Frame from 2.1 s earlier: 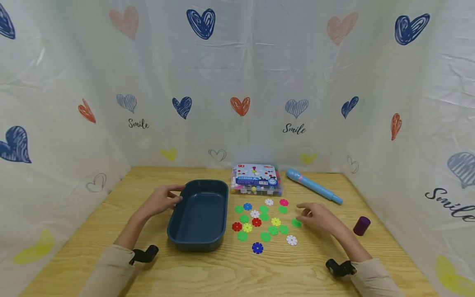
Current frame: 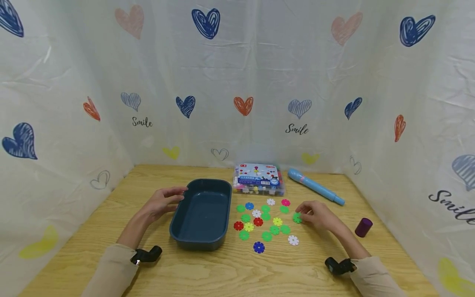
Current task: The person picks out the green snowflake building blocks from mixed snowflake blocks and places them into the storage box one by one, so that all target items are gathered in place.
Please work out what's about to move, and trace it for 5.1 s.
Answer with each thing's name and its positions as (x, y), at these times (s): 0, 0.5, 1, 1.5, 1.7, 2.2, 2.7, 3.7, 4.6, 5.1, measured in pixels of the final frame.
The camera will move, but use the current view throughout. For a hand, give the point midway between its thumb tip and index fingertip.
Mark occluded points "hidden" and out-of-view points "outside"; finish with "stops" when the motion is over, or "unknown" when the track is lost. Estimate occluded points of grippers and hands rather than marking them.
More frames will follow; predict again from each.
green snowflake block: (298, 218) (284, 205) (263, 192) (244, 189) (236, 187) (220, 187) (208, 190) (201, 196) stops
right hand: (298, 216) (285, 203) (264, 192) (244, 188) (237, 186) (220, 185) (207, 188) (201, 196) (201, 192) (224, 179)

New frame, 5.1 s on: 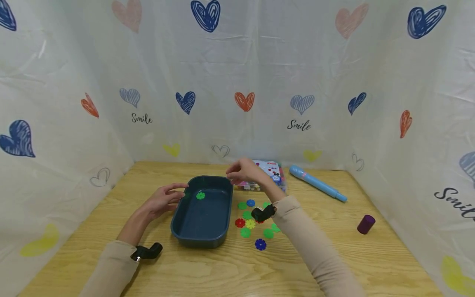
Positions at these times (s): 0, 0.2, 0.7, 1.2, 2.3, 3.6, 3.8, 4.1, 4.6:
green snowflake block: hidden (287, 226) (287, 226) (287, 226) (287, 226) (289, 223) (290, 223) (290, 220) (288, 216)
right hand: (225, 177) (241, 180) (274, 199) (286, 218) (286, 229) (290, 224) (292, 222) (291, 219) (287, 212)

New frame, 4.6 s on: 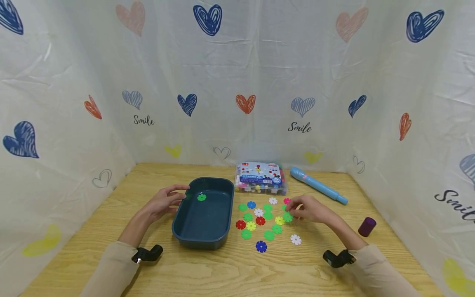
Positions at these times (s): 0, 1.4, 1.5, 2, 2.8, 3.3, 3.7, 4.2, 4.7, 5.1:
green snowflake block: (288, 217) (256, 193) (253, 193) (236, 189) (217, 191) (210, 193) (204, 196) (201, 202) (200, 205) (200, 206)
right hand: (288, 214) (256, 191) (253, 190) (235, 187) (215, 189) (208, 191) (202, 195) (200, 201) stops

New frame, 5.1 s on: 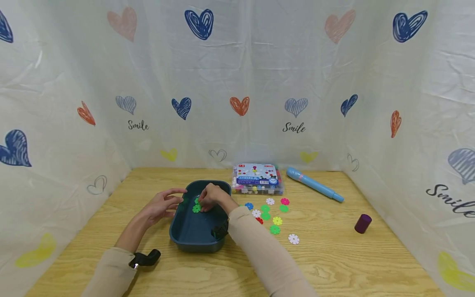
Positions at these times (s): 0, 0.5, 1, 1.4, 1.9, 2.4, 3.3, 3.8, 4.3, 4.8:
right hand: (196, 205) (199, 194) (216, 187) (249, 189) (268, 208) (275, 227) (274, 232) (276, 232) (276, 227) (271, 219)

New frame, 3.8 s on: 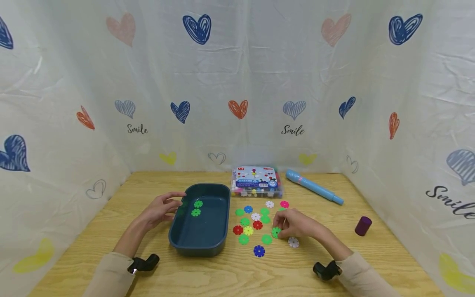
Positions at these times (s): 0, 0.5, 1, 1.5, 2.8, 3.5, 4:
green snowflake block: (276, 233) (276, 233) (271, 224) (264, 215) (222, 202) (205, 208) (199, 212)
right hand: (276, 235) (275, 230) (270, 221) (262, 213) (220, 200) (203, 205) (197, 209)

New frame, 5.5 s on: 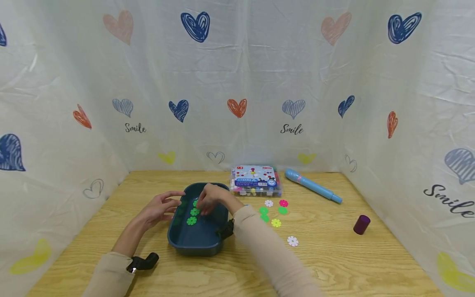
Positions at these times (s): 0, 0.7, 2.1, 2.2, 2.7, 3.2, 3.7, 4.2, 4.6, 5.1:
green snowflake block: (266, 239) (266, 239) (266, 239) (266, 239) (266, 239) (266, 239) (267, 236) (266, 235) (265, 229) (256, 216)
right hand: (194, 210) (222, 199) (265, 234) (265, 236) (265, 241) (264, 241) (265, 238) (266, 234) (265, 227) (255, 214)

